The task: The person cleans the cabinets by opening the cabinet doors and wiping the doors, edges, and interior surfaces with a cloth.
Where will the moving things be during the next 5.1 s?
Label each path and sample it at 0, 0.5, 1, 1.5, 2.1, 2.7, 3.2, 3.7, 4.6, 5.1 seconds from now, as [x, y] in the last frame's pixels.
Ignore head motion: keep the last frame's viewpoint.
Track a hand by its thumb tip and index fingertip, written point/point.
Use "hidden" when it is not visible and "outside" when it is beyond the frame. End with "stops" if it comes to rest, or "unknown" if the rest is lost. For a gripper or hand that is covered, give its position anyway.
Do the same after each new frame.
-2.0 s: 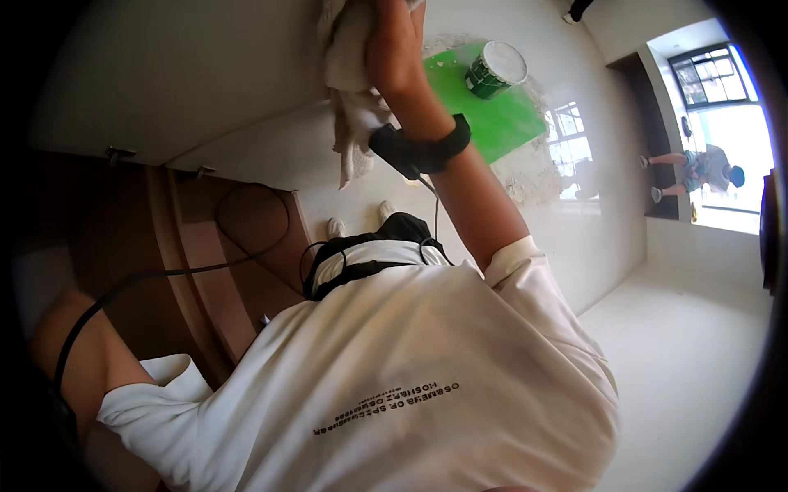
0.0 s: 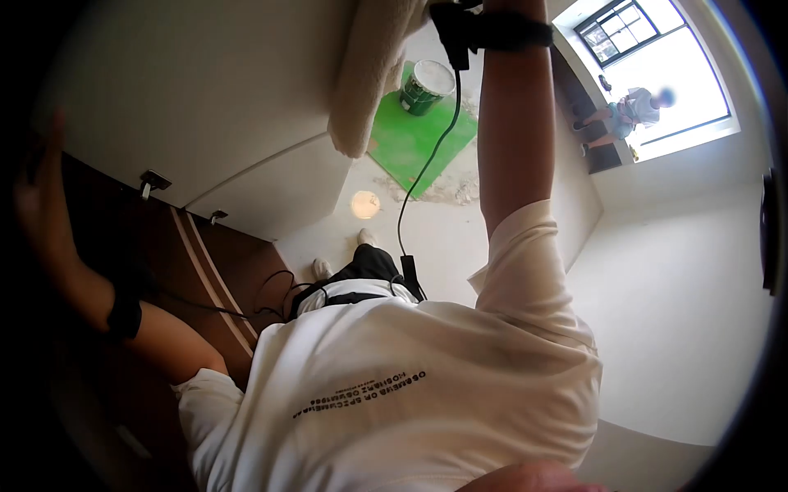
off-white cleaning cloth: [369, 68] [359, 132] [363, 139] [371, 88] [349, 161] [381, 71] [133, 70] hidden [68, 88] outside
right hand: outside [352, 111]/[357, 81] [370, 118]/[366, 89] [378, 37]/[379, 19] [344, 149]/[351, 121] [401, 16]/outside unknown

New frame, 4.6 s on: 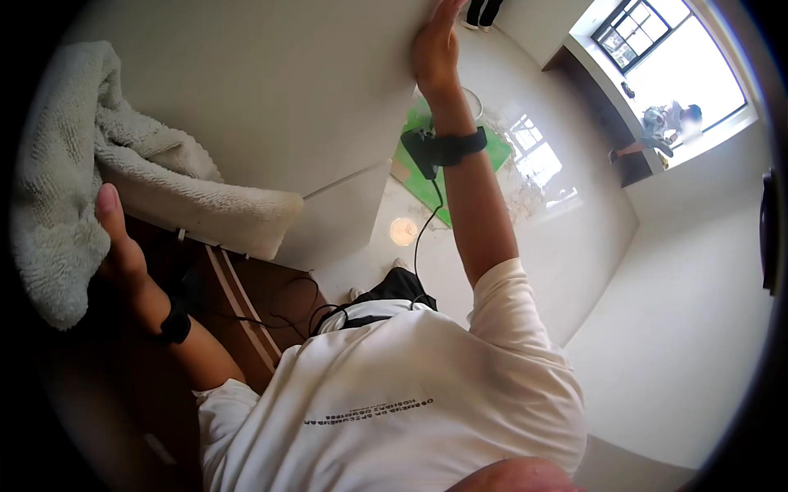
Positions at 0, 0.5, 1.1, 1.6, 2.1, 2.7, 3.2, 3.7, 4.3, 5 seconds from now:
off-white cleaning cloth: [105, 166] [391, 67] [404, 18] [319, 52] [255, 112] [245, 179] [318, 163] [265, 96] [128, 61] [164, 23]
left hand: [109, 188]/[80, 162] [392, 95]/[389, 25] [379, 8]/outside outside [208, 18]/outside [218, 3]/outside outside/[123, 5] [256, 118]/[251, 133] [134, 51]/[129, 56] [170, 19]/[170, 17]
right hand: outside [404, 82]/[386, 58] outside [295, 27]/[258, 41] [271, 99]/[244, 114] [260, 158]/[241, 176] [273, 152]/[260, 172] [270, 76]/[263, 86] outside outside

